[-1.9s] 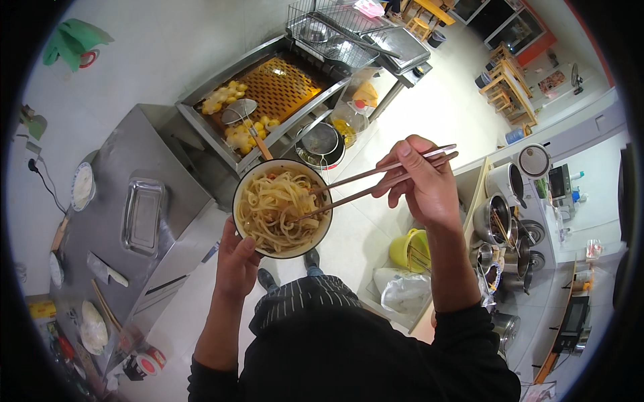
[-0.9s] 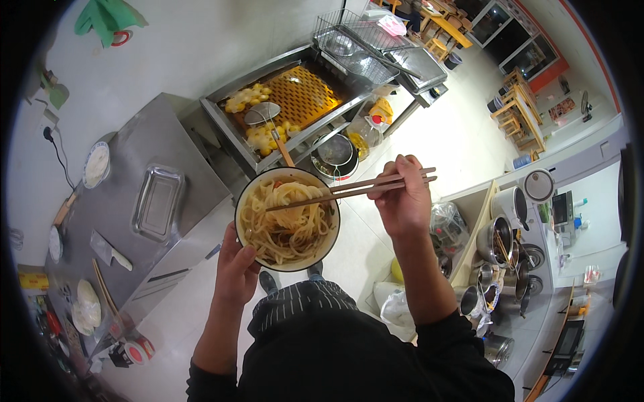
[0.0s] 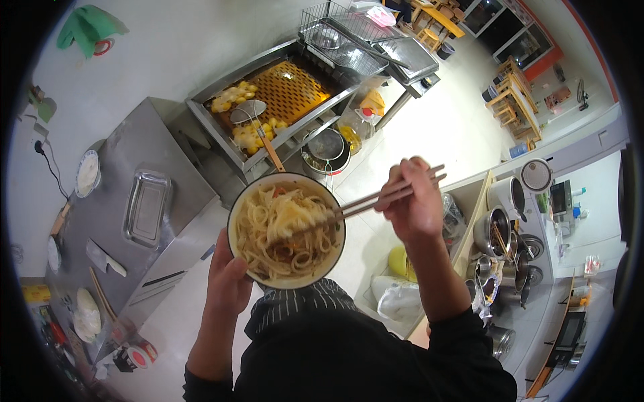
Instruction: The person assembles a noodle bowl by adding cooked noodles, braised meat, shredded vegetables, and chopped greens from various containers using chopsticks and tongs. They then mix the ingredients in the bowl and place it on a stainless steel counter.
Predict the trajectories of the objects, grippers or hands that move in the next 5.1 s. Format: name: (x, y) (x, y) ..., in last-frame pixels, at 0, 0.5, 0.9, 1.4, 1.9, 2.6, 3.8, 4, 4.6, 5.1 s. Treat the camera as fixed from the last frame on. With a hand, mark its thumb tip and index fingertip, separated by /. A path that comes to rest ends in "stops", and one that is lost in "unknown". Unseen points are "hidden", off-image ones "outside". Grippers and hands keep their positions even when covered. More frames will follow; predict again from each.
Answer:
black-rimmed bowl of noodles: (287, 230) (301, 269) (309, 272) (317, 257) (310, 250) (333, 272) (319, 277) (319, 283) (314, 282) (342, 263)
pair of dark brown chopsticks: (360, 204) (400, 262) (420, 260) (422, 237) (403, 245) (454, 260) (441, 269) (442, 274) (397, 309) (436, 267)
left hand: (241, 258)/(246, 221) (246, 300)/(255, 252) (251, 303)/(260, 250) (261, 283)/(270, 240) (254, 279)/(262, 233) (273, 300)/(276, 247) (263, 313)/(262, 250) (257, 322)/(256, 252) (256, 331)/(253, 255) (295, 304)/(279, 247)
right hand: (406, 159)/(402, 175) (449, 195)/(456, 195) (460, 198)/(468, 192) (470, 174)/(468, 188) (447, 187)/(449, 203) (482, 208)/(491, 199) (484, 210)/(482, 199) (489, 221)/(484, 207) (504, 261)/(493, 252) (511, 250)/(503, 226)

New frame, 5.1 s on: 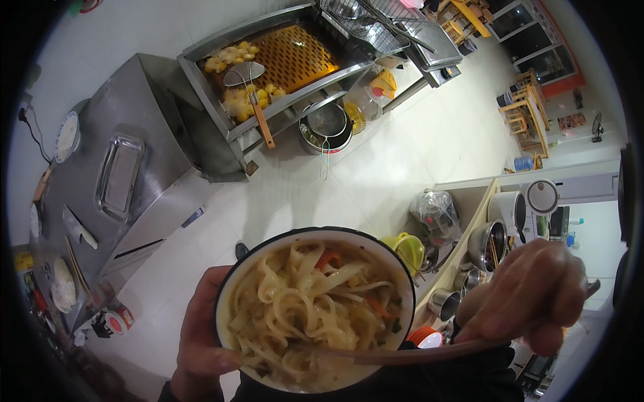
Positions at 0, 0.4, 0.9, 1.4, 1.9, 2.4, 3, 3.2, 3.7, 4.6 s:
black-rimmed bowl of noodles: (315, 310) (278, 254) (184, 215) (151, 184) (133, 166) stops
pair of dark brown chopsticks: (443, 352) (429, 259) (232, 183) (158, 138) stops
left hand: (241, 363)/(236, 264) (228, 305)/(227, 246) (181, 248)/(179, 230) (161, 204)/(167, 196) (147, 202)/(161, 198) (167, 279)/(182, 294) (146, 320)/(154, 323) (140, 309)/(146, 308) (159, 312)/(166, 314) (233, 349)/(237, 345)
right hand: (538, 346)/(546, 322) (514, 221)/(511, 229) (235, 205)/(227, 200) (195, 177)/(190, 176) (172, 158)/(168, 155) (238, 233)/(244, 238) (199, 250)/(210, 250) (205, 254)/(216, 254) (235, 266)/(242, 263) (235, 272)/(240, 269)

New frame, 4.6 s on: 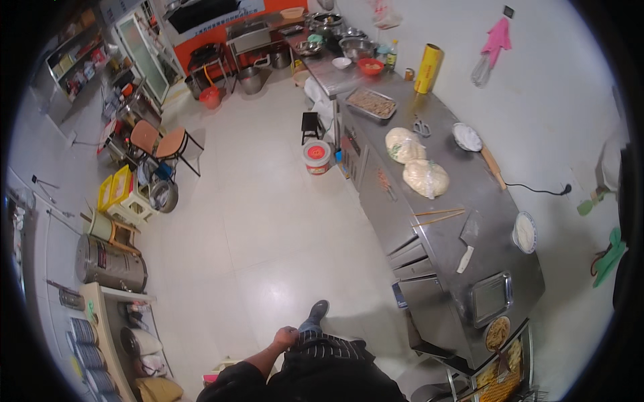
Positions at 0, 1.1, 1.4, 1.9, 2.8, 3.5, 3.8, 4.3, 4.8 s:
wooden-handled mesh skimmer: (489, 380) (489, 380) (489, 380) (492, 379) (505, 399) (503, 387) (500, 391) (481, 384) (484, 389)
left hand: (297, 331)/(297, 333) (301, 343)/(296, 341) (305, 334)/(302, 333) (321, 346)/(321, 339) (365, 367)/(361, 364) (395, 367)/(388, 362) (391, 368)/(385, 364) (440, 346)/(434, 341) (461, 306)/(458, 314)
right hand: (381, 368)/(381, 372) outside outside (458, 391)/(460, 394) outside (486, 397)/(483, 398) outside outside/(452, 401) (472, 381)/(472, 383)

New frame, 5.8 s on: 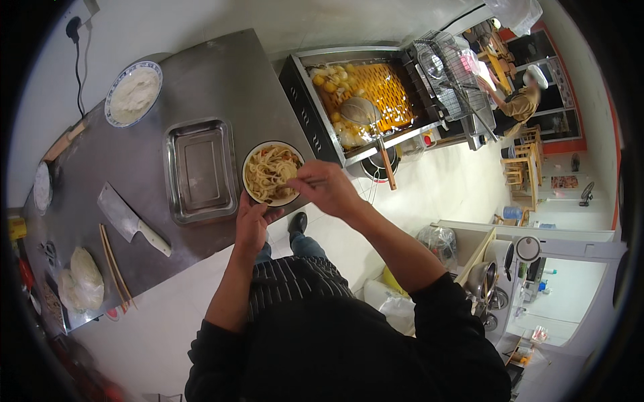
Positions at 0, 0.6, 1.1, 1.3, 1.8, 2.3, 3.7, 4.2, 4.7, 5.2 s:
black-rimmed bowl of noodles: (274, 174) (273, 173) (327, 190) (360, 198) (379, 231) (378, 261) (388, 323) (387, 353) (404, 363) hidden
pair of dark brown chopsticks: (307, 183) (324, 177) (408, 188) (422, 205) (424, 259) (425, 289) (394, 358) outside outside outside
left hand: (264, 205)/(257, 181) (260, 201)/(255, 177) (289, 215)/(288, 185) (316, 218)/(318, 189) (334, 234)/(345, 199) (331, 261)/(347, 226) (316, 325)/(338, 266) (299, 353)/(326, 277) (305, 372)/(326, 291) unknown
right hand: (291, 180)/(298, 179) (310, 171)/(313, 170) (395, 181)/(390, 187) (425, 188)/(419, 196) (443, 253)/(436, 264) (450, 284)/(440, 293) (452, 340)/(444, 352) (463, 378)/(465, 380) (459, 383)/(465, 382) outside

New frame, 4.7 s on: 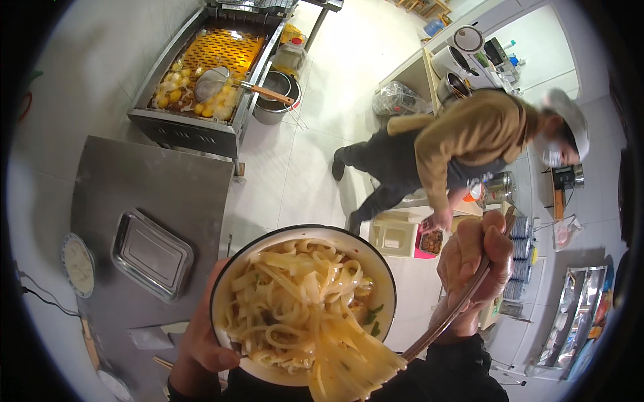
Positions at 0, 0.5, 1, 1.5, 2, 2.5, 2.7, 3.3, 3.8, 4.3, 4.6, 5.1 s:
black-rimmed bowl of noodles: (303, 305) hidden hidden hidden (269, 217) (213, 217) (201, 216) (202, 205) hidden hidden hidden hidden
pair of dark brown chopsticks: (450, 316) (471, 335) (452, 341) (481, 292) (345, 193) (245, 182) (229, 173) hidden hidden hidden hidden hidden
right hand: (492, 230)/(496, 227) (500, 276)/(496, 285) (541, 273)/(539, 264) (562, 247)/(558, 242) (339, 179)/(322, 191) (227, 184)/(226, 193) (210, 182)/(212, 189) (373, 287)/(373, 285) (394, 337)/(386, 333) (430, 333)/(418, 334) (452, 324)/(444, 327) (506, 308)/(502, 308)

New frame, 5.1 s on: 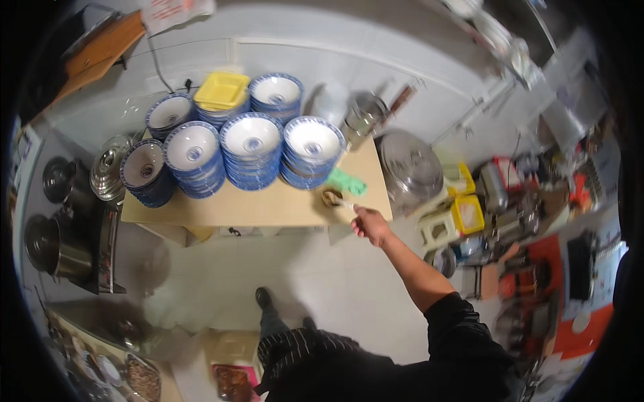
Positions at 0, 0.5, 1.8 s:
empty blue-and-white patterned bowl: (313, 141) (317, 142) (458, 193)
left hand: (246, 375)/(248, 377) (231, 329)/(237, 331) (453, 199)/(445, 200)
right hand: (357, 207)/(356, 219) (343, 151)/(343, 156) (476, 140)/(475, 145)

